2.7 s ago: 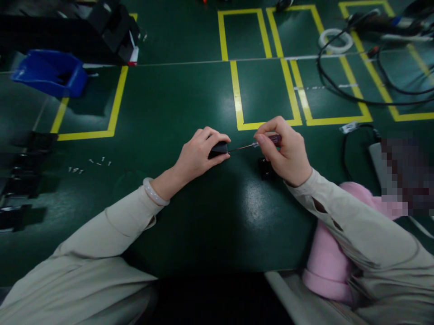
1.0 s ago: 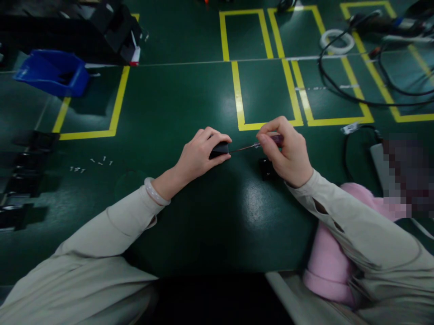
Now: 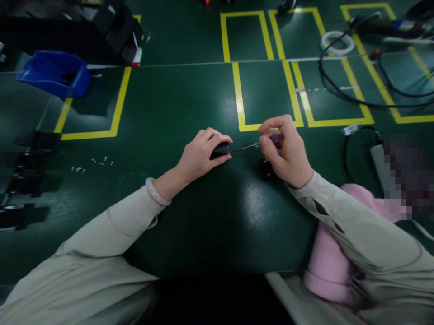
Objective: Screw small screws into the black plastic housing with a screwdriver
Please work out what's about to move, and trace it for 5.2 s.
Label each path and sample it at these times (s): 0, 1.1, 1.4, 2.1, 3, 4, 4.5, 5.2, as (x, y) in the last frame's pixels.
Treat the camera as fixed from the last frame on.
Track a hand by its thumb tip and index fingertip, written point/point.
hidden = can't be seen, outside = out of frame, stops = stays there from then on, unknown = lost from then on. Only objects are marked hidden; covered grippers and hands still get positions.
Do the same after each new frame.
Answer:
right hand: (260, 139)/(259, 134) (258, 141)/(259, 141) (258, 140)/(259, 136) (255, 130)/(258, 136) (258, 136)/(258, 139) (260, 136)/(257, 133) (257, 140)/(255, 139) (258, 139)/(255, 135)

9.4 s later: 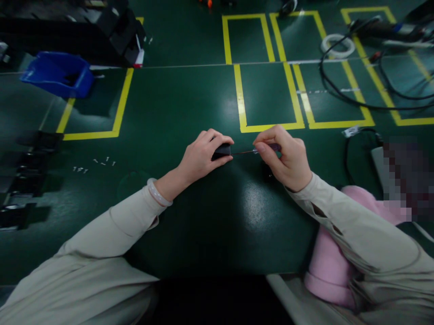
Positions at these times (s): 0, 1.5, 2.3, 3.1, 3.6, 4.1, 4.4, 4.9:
right hand: (256, 146)/(255, 145) (260, 144)/(255, 139) (259, 142)/(257, 136) (258, 146)/(256, 143) (259, 146)/(255, 141) (257, 146)/(256, 141) (261, 143)/(257, 136) (261, 142)/(255, 138)

